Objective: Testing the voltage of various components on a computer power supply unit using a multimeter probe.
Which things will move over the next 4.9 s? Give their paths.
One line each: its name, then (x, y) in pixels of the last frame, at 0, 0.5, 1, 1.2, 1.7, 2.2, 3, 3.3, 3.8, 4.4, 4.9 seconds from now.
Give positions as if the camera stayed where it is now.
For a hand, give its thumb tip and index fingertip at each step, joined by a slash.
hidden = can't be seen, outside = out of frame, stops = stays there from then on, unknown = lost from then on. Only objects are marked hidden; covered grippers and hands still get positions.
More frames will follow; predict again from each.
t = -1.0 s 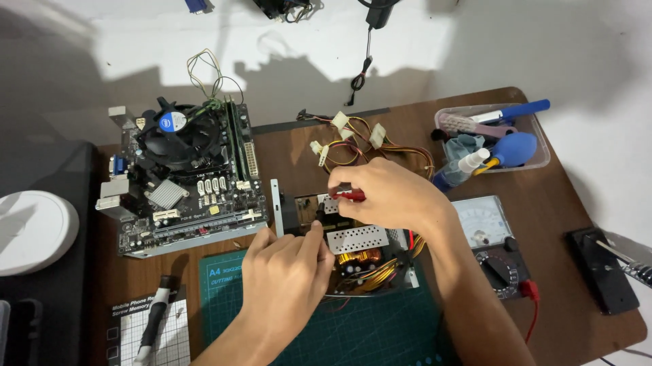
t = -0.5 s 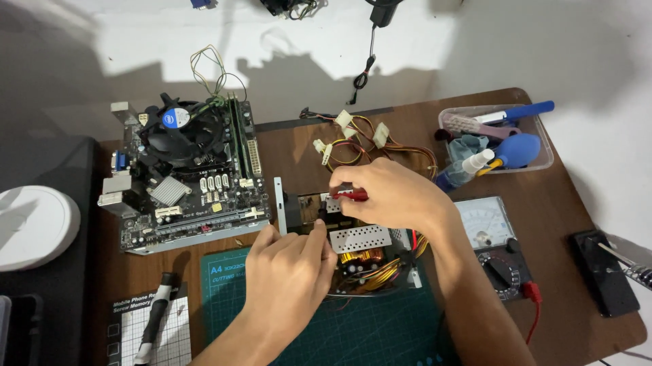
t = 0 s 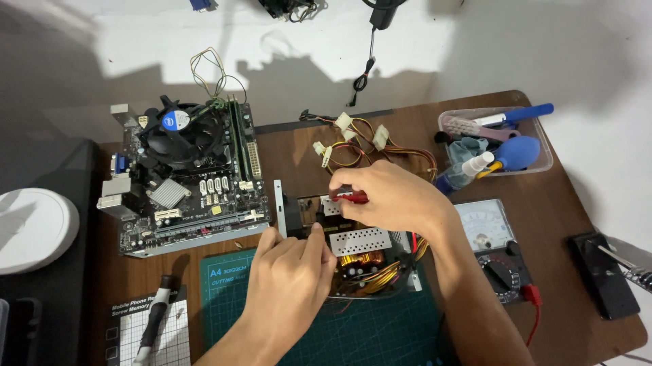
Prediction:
red multimeter probe: (352, 197) (351, 198) (354, 196) (363, 194) (361, 197) (362, 198) (362, 198) (363, 197) (365, 197) (361, 201) (365, 191)
left hand: (325, 246)/(323, 228) (324, 244)/(324, 229) (327, 243)/(325, 228) (327, 243)/(327, 229) (327, 242)/(329, 230) (329, 244)/(331, 229) (325, 242)/(322, 251) (324, 243)/(323, 241) (324, 243)/(323, 250) (321, 243)/(317, 265) (326, 243)/(327, 231)
right hand: (346, 206)/(336, 200) (347, 205)/(338, 201) (345, 206)/(336, 196) (349, 203)/(348, 200) (352, 208)/(354, 207) (353, 206)/(353, 208) (351, 206)/(351, 208) (352, 205)/(350, 207) (356, 207)/(349, 205) (353, 207)/(347, 208) (351, 196)/(346, 188)

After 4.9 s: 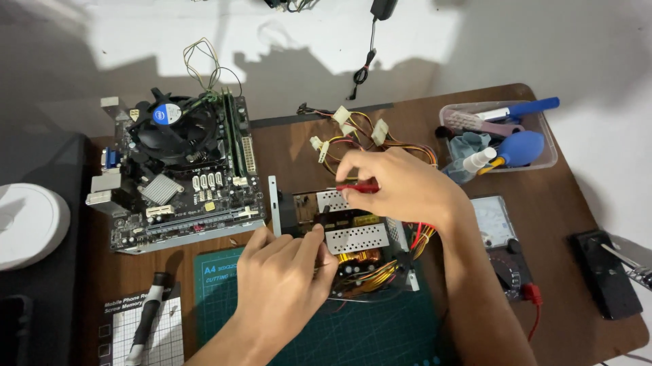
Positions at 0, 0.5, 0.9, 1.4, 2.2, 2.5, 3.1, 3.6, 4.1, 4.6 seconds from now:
red multimeter probe: (362, 188) (364, 195) (364, 194) (363, 190) (364, 195) (364, 194) (362, 193) (352, 187) (336, 199) (346, 166)
black multimeter probe: (322, 217) (327, 216) (327, 216) (327, 217) (326, 216) (326, 217) (325, 216) (313, 215) (304, 227) (309, 204)
left hand: (320, 242)/(322, 230) (326, 242)/(327, 238) (326, 242)/(328, 236) (325, 243)/(327, 229) (324, 243)/(325, 230) (324, 243)/(325, 230) (324, 242)/(325, 229) (322, 241)/(316, 232) (310, 248)/(310, 251) (315, 237)/(311, 216)
right hand: (346, 194)/(342, 185) (359, 204)/(360, 207) (355, 201)/(358, 205) (347, 197)/(341, 197) (351, 201)/(346, 201) (349, 201)/(346, 203) (350, 200)/(343, 201) (347, 194)/(329, 190) (328, 205)/(316, 204) (341, 172)/(326, 157)

